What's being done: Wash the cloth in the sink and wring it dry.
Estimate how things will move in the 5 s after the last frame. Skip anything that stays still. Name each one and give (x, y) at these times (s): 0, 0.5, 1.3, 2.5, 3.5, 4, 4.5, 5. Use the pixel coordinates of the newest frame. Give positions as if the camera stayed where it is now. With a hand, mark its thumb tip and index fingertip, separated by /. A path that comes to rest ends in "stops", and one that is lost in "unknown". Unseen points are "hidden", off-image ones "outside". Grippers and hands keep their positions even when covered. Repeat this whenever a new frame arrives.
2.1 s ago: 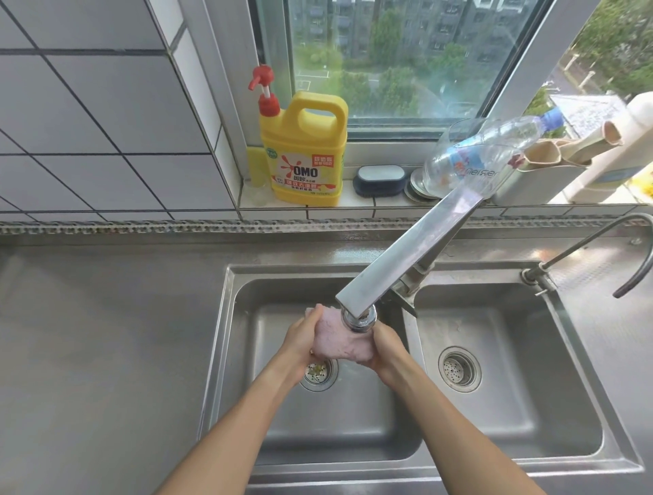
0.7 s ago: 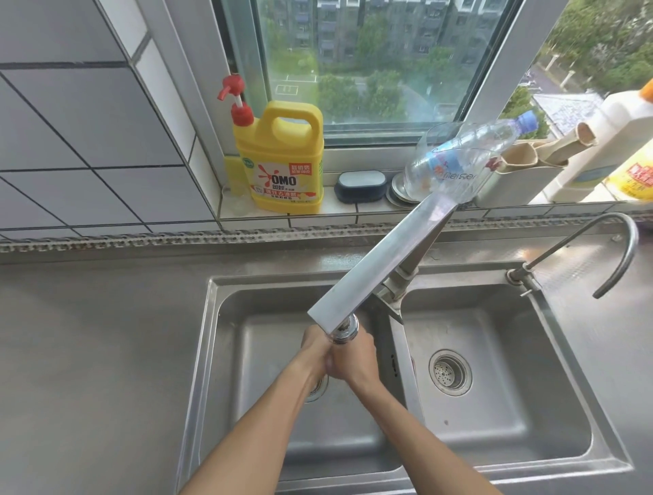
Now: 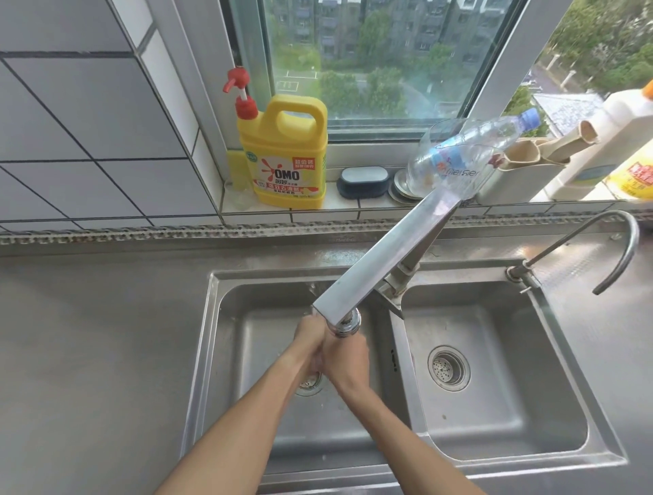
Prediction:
pink and green cloth: (319, 359) (333, 347) (330, 356) (339, 365) (340, 353) (340, 366) (329, 356) (327, 373)
left hand: (335, 320)/(331, 324) (317, 319)/(324, 332) (329, 328)/(332, 335) (349, 333)/(343, 341) (331, 324)/(334, 345) (339, 337)/(338, 332) (335, 317)/(344, 327) (334, 343)/(326, 345)
right hand: (327, 336)/(329, 346) (348, 311)/(346, 324) (338, 330)/(328, 342) (334, 337)/(340, 338) (346, 324)/(352, 325) (329, 332)/(335, 329) (341, 325)/(344, 331) (331, 335)/(332, 352)

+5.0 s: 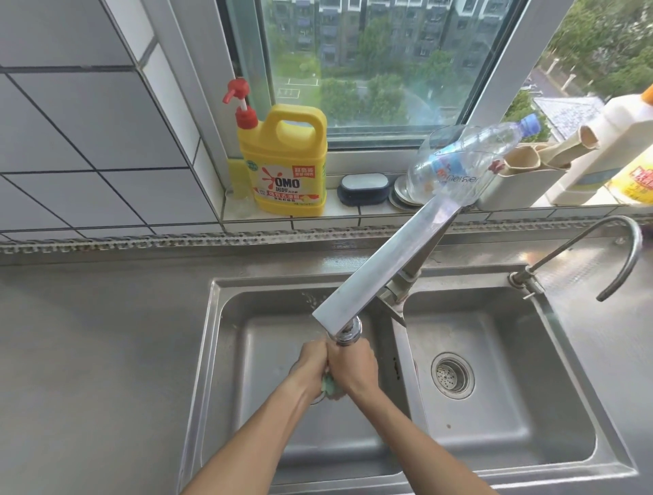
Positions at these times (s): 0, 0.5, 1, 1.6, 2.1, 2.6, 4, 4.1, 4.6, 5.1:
pink and green cloth: (329, 382) (323, 370) (344, 374) (330, 377) (344, 370) (336, 376) (305, 400) (291, 398) (277, 394) (284, 391)
left hand: (335, 350)/(328, 353) (334, 333)/(324, 338) (345, 342)/(344, 346) (336, 332)/(334, 339) (345, 338)/(347, 348) (338, 350)/(346, 352) (278, 355)/(297, 359) (273, 351)/(297, 348) (294, 334)/(289, 339) (290, 356)/(303, 358)
right hand: (332, 343)/(333, 360) (329, 344)/(332, 363) (341, 328)/(343, 337) (332, 344)/(337, 359) (347, 323)/(350, 333) (351, 349)/(358, 347) (281, 401)/(285, 418) (272, 392)/(266, 419) (253, 420)/(270, 416) (283, 392)/(293, 384)

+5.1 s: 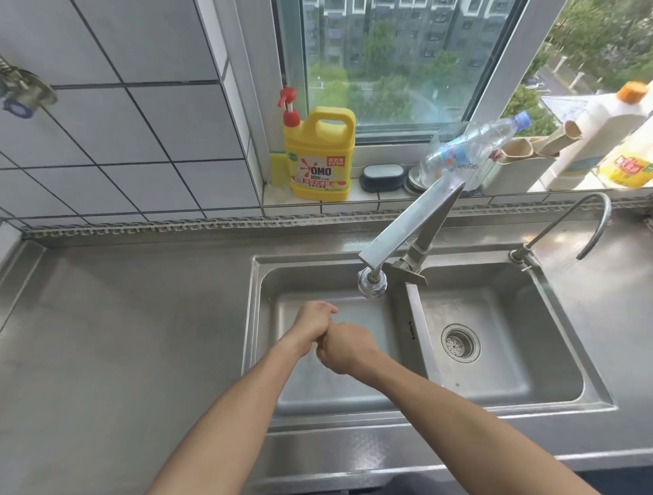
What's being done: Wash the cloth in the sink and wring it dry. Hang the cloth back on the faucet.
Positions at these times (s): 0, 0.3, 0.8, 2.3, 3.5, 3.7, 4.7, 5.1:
pink and green cloth: (321, 339) (320, 346) (327, 319) (316, 330) (315, 296) (308, 313) (305, 305) (297, 322)
left hand: (325, 312)/(336, 313) (325, 335)/(332, 332) (328, 279)/(338, 295) (316, 305)/(324, 300) (297, 252)/(315, 268) (313, 288)/(315, 296) (306, 323)/(292, 272) (282, 308)/(306, 291)
right hand: (322, 338)/(328, 335) (333, 346)/(331, 345) (313, 344)/(329, 352) (321, 336)/(319, 339) (307, 310)/(325, 324) (321, 308)/(331, 333) (331, 284)/(312, 291) (321, 262)/(304, 261)

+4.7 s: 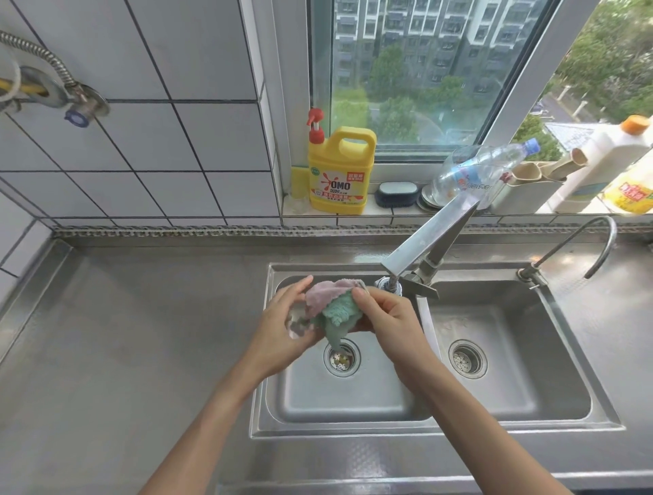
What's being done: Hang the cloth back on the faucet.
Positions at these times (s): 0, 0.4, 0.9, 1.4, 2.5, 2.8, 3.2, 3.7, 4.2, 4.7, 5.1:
pink and green cloth: (329, 308) (321, 324) (315, 324) (326, 323) (311, 309) (315, 313) (299, 310) (300, 297) (326, 304) (439, 220) (450, 236)
left hand: (327, 326)/(315, 278) (307, 310)/(330, 295) (294, 300)/(317, 304) (287, 286)/(299, 283) (270, 301)/(268, 281) (285, 323)/(287, 316) (254, 297)/(254, 292) (254, 306)/(251, 263) (296, 276)/(294, 253) (413, 221)/(385, 167) (440, 245)/(414, 205)
right hand: (355, 289)/(337, 295) (347, 267)/(331, 267) (332, 293)/(338, 317) (353, 272)/(345, 283) (345, 262)/(337, 244) (340, 251)/(339, 235) (344, 249)/(338, 236) (331, 235)/(320, 222) (352, 260)/(357, 218) (465, 181)/(470, 115) (455, 204)/(450, 180)

